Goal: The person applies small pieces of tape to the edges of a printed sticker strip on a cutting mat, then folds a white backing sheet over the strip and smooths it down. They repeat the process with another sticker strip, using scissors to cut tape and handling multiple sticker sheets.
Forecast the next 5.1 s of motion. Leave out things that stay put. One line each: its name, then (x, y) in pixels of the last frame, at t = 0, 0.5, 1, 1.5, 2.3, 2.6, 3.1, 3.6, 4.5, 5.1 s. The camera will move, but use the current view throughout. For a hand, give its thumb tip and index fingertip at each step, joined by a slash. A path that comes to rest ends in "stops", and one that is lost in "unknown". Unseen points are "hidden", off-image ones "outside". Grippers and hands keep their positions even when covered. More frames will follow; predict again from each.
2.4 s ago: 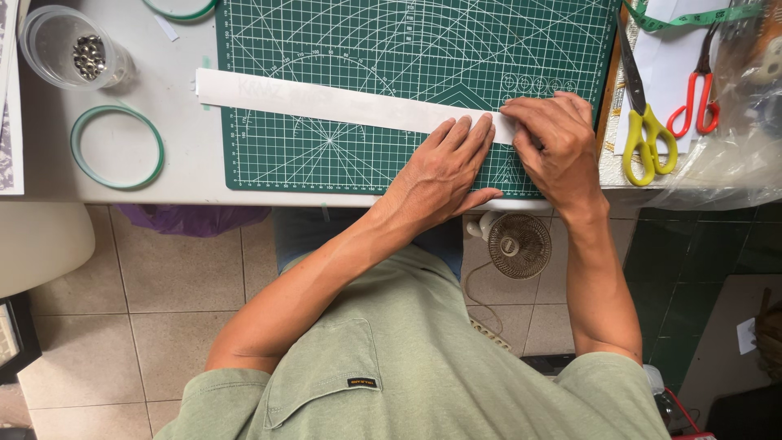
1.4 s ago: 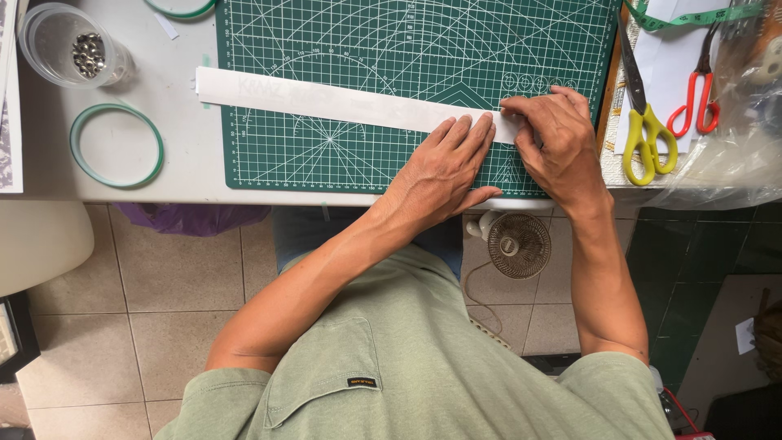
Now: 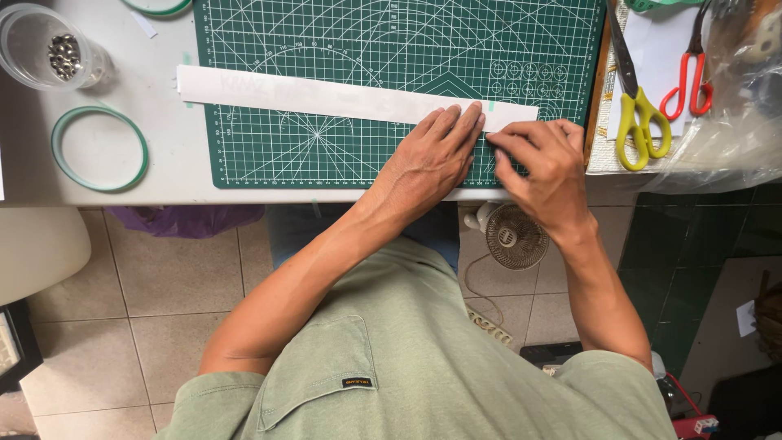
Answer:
printed sticker strip with white back: (358, 101) (356, 98) (355, 95) (355, 98) (329, 111) (318, 100) (310, 99) (311, 97) (321, 98) (322, 92)
left hand: (469, 156)/(476, 112) (467, 153)/(474, 111) (467, 150)/(474, 107) (465, 154)/(468, 111) (342, 163)/(307, 105) (333, 158)/(296, 98) (328, 156)/(295, 97) (326, 156)/(295, 98) (303, 136)/(304, 96) (306, 135)/(308, 93)
right hand: (500, 153)/(495, 138) (487, 132)/(495, 127) (486, 123)/(495, 117) (481, 122)/(504, 105) (371, 111)/(360, 89) (340, 105)/(314, 71) (322, 101)/(307, 81) (334, 99)/(297, 67) (369, 111)/(328, 75) (327, 123)/(330, 112)

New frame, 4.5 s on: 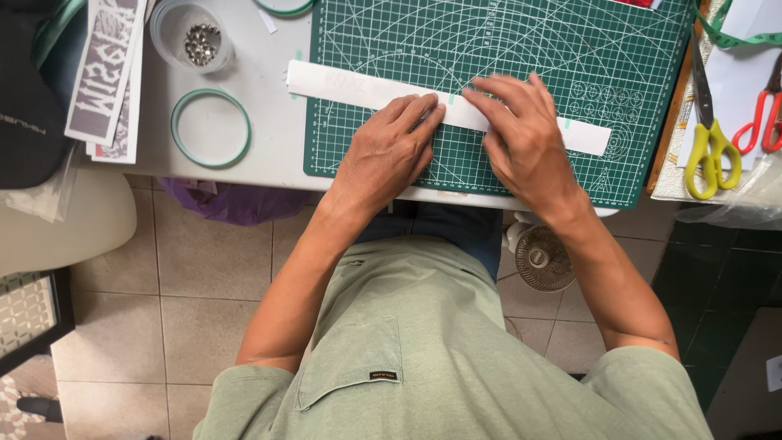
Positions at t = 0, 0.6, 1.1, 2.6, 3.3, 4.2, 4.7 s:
printed sticker strip with white back: (452, 110) (452, 105) (451, 101) (557, 104) (551, 96) (525, 77) (525, 77)
left hand: (427, 142)/(438, 107) (428, 141)/(440, 104) (430, 139)/(442, 102) (542, 166)/(531, 117) (417, 185)/(387, 87) (400, 179)/(371, 74) (400, 179)/(371, 74)
right hand: (490, 125)/(465, 90) (450, 133)/(455, 123) (451, 117)/(459, 114) (587, 151)/(597, 113) (438, 86)/(429, 61) (384, 72)/(374, 55) (401, 65)/(365, 26)

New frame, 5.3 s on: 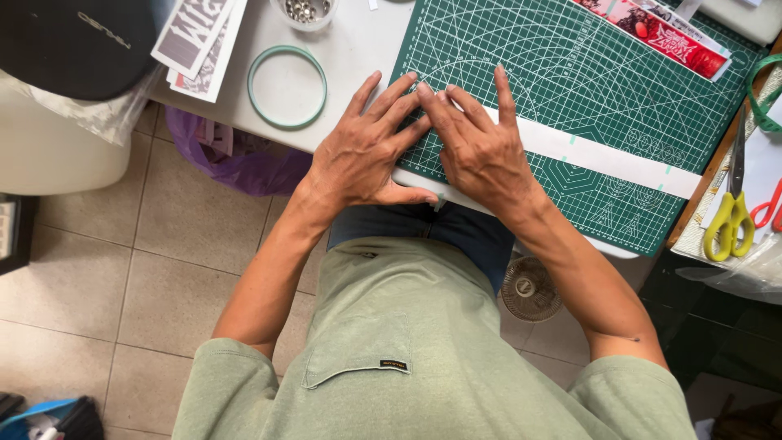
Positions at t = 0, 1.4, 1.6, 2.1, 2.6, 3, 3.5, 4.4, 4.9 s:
printed sticker strip with white back: (567, 148) (571, 148) (572, 146) (570, 146) (571, 176) (610, 206) (688, 157) stops
left hand: (441, 206)/(431, 108) (441, 200)/(438, 113) (439, 200)/(438, 110) (437, 202)/(430, 113) (438, 223)/(433, 139) (465, 242)/(468, 163) (497, 239)/(492, 232) (355, 125)/(359, 132) (350, 123)/(352, 145)
right hand: (452, 132)/(424, 82) (437, 130)/(444, 125) (437, 124)/(442, 120) (430, 125)/(449, 80) (436, 146)/(468, 59) (622, 231)/(627, 220) (570, 309)/(567, 294) (583, 250)/(581, 237) (591, 254)/(588, 242)

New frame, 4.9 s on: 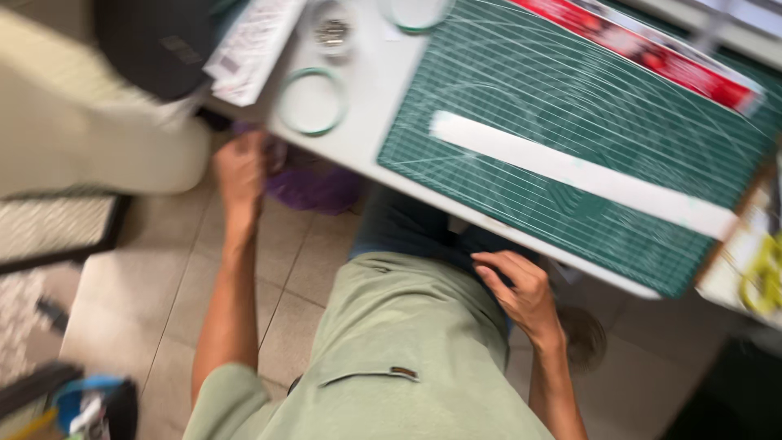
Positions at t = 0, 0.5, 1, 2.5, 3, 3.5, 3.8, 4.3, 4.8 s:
printed sticker strip with white back: (579, 174) (579, 174) (568, 154) (617, 5) outside stops
left hand: (258, 125)/(270, 147) (495, 202)/(487, 192) (545, 152)/(579, 111) outside outside outside outside outside outside
right hand: (478, 269)/(477, 256) (705, 251)/(717, 235) (689, 208)/(708, 170) outside outside outside outside outside outside

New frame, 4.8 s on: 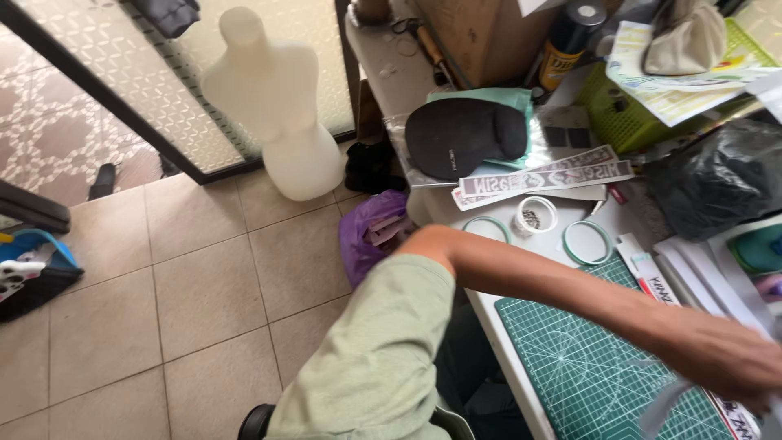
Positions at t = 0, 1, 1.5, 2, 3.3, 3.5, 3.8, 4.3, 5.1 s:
bunch of white strips: (696, 385) outside outside outside outside outside outside outside outside
left hand: (779, 417)/outside (499, 428)/(525, 421) (514, 430)/(544, 421) (505, 412)/(526, 402) (496, 411)/(508, 393) (495, 402)/(507, 394) (495, 402)/(505, 392) (508, 390)/(516, 383) (535, 386)/(529, 372)
right hand: (721, 356)/(742, 339) outside outside outside outside outside outside outside outside

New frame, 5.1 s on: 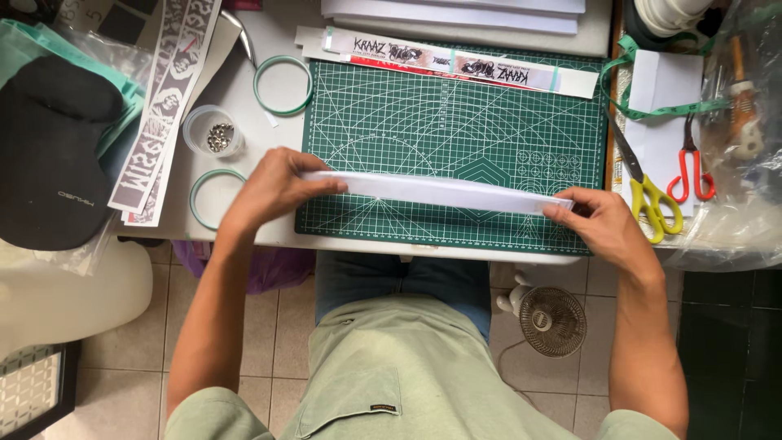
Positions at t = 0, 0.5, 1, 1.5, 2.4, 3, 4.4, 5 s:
bunch of white strips: (440, 192) outside outside outside outside outside stops
single white ribbon strip: hidden outside outside outside outside outside outside (408, 155)
left hand: (342, 187)/(334, 180) outside/(344, 1) outside outside outside (472, 91)/(466, 78) outside (401, 143)/(433, 119)
right hand: (548, 211)/(545, 209) (578, 19)/(581, 8) outside outside outside outside outside (598, 22)/(599, 14)

